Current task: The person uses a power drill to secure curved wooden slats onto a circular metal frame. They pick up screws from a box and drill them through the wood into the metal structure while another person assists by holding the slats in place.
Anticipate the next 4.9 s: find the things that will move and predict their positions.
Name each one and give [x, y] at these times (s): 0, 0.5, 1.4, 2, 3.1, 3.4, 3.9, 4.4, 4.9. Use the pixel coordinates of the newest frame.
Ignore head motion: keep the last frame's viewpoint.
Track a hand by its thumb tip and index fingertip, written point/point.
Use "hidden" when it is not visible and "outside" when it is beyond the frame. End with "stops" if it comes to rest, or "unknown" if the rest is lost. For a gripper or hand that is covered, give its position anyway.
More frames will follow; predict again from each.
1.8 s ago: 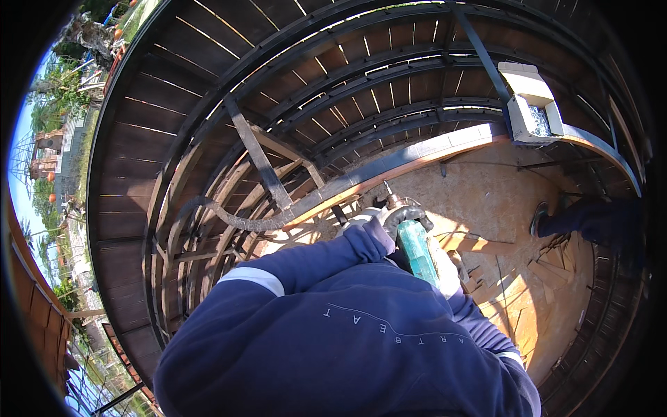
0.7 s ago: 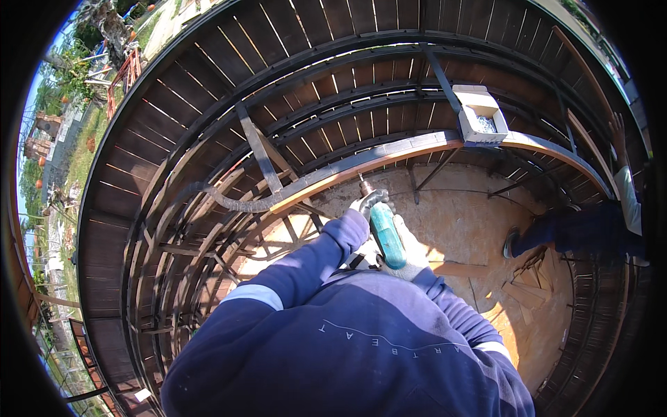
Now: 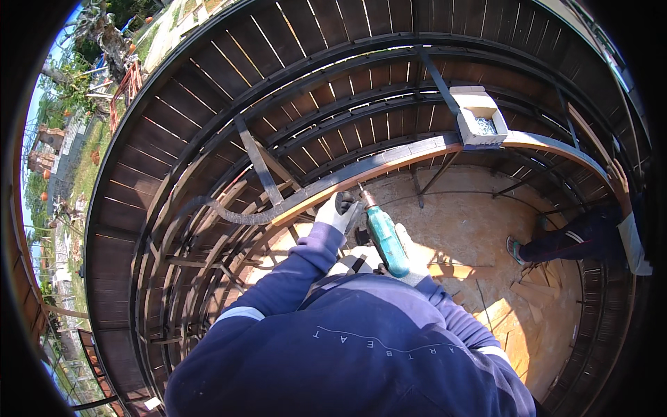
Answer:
teal power drill: [385, 236] [384, 239] [383, 234] [380, 232] [392, 239] [390, 241] [387, 238] [395, 250] [442, 268]
left hand: [362, 205]/[353, 198] [333, 202]/[318, 175] [333, 196]/[320, 171] [330, 197]/[317, 173] [332, 199]/[323, 177] [334, 201]/[324, 177] [333, 200]/[324, 177] [335, 202]/[322, 176] [335, 175]/[323, 177]
right hand: [399, 231]/[385, 236] [384, 263]/[395, 233] [378, 265]/[396, 231] [378, 255]/[389, 226] [386, 262]/[407, 230] [382, 270]/[406, 233] [392, 235]/[397, 225] [395, 270]/[408, 250] [431, 294]/[442, 276]

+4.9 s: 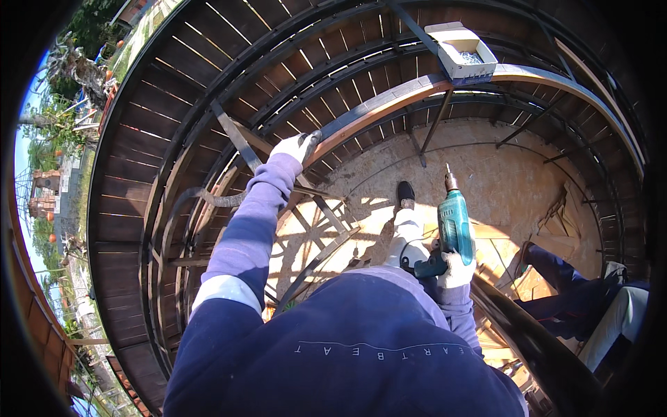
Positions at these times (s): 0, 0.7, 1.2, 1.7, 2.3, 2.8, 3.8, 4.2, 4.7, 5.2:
teal power drill: [454, 222] [513, 161] [536, 181] [526, 184] [522, 159] [525, 153] [460, 99] [388, 129] [329, 121] [332, 109]
left hand: [320, 138]/[309, 144] [343, 106]/[346, 96] [472, 67]/[466, 67] [472, 65]/[470, 64] [463, 62]/[459, 63] [467, 51]/[469, 45] [332, 41]/[329, 31] [337, 163]/[328, 136] [333, 269]/[327, 252] [324, 277]/[319, 261]
right hand: [446, 253]/[455, 231] [507, 183]/[519, 167] [524, 203]/[542, 192] [515, 206]/[535, 196] [514, 180]/[529, 166] [520, 175]/[534, 158] [492, 140]/[478, 98] [426, 163]/[412, 112] [343, 133]/[332, 108] [341, 126]/[335, 97]

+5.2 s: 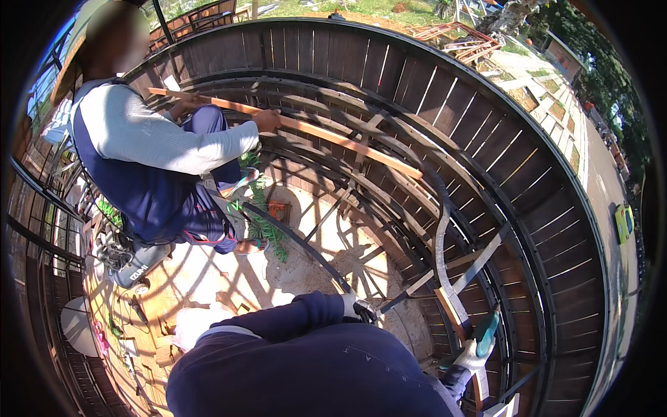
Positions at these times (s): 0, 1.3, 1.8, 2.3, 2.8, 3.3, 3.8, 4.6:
teal power drill: [486, 334] [489, 333] [489, 336] [489, 338] [490, 331] [468, 359] [380, 352] [365, 384]
left hand: [359, 323]/[372, 317] [322, 204]/[320, 208] [292, 127]/[291, 135] [313, 204]/[316, 210] [327, 234]/[335, 234] [327, 234]/[334, 235] [402, 278]/[404, 282] [411, 317]/[415, 322]
right hand: [473, 340]/[493, 335] [472, 334]/[491, 338] [474, 336]/[492, 341] [474, 333]/[495, 340] [474, 333]/[497, 337] [446, 367]/[465, 375] [354, 356]/[382, 370] [340, 387]/[368, 394]

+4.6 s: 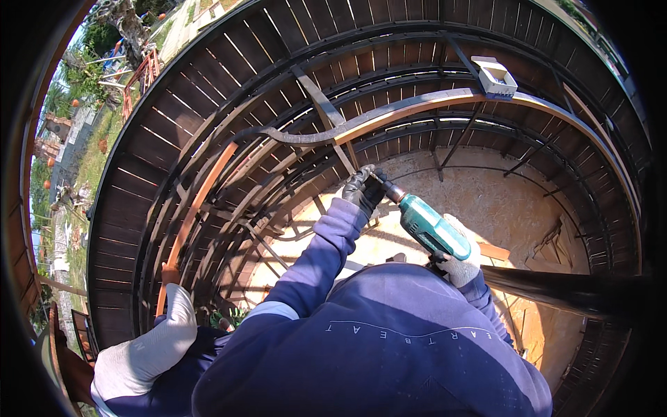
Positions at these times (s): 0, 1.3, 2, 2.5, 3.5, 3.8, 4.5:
teal power drill: [429, 225] [404, 179] [372, 184] [399, 187] [396, 188] [402, 185] [405, 185]
small silver screw: [371, 173] [345, 71] [335, 133] [362, 143] [367, 139] [376, 135] [377, 137]
left hand: [361, 172]/[369, 168] [336, 74]/[349, 69] [329, 129]/[338, 127] [363, 147]/[366, 146] [368, 138]/[374, 140] [375, 136]/[380, 139] [378, 137]/[381, 140]
right hand: [430, 252]/[444, 222] [400, 221]/[415, 177] [376, 213]/[385, 178] [403, 216]/[407, 186] [397, 213]/[406, 185] [400, 211]/[414, 181] [403, 209]/[412, 187]

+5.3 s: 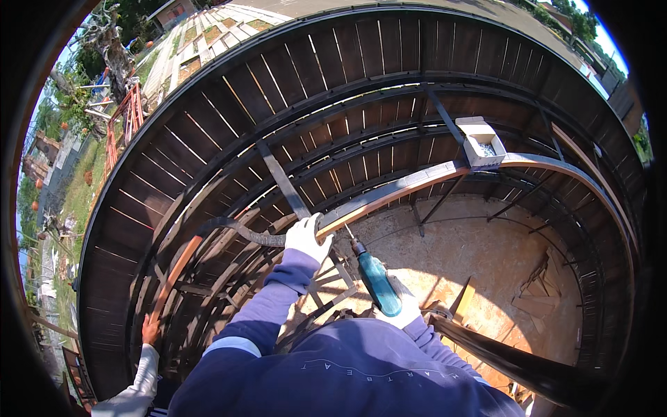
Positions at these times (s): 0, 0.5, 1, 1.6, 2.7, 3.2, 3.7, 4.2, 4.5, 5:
right hand: [375, 308]/[387, 278] [373, 310]/[389, 276] [372, 311]/[382, 283] [376, 308]/[382, 289] [375, 308]/[378, 287] [376, 307]/[378, 284] [377, 310]/[380, 277] [372, 306]/[373, 282] [372, 310]/[373, 289] [391, 278]/[374, 283]

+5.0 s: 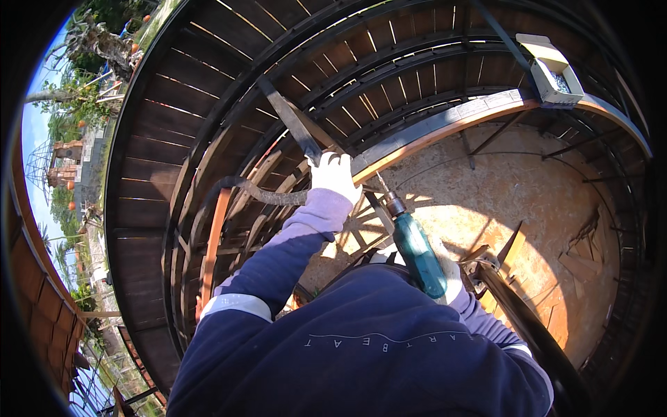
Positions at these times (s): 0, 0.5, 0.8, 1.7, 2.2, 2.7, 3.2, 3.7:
right hand: [438, 243]/[417, 247] [432, 246]/[417, 245] [438, 237]/[419, 237] [436, 241]/[419, 240] [438, 238]/[420, 235] [437, 239]/[422, 235] [427, 256]/[424, 242] [434, 244]/[425, 238]

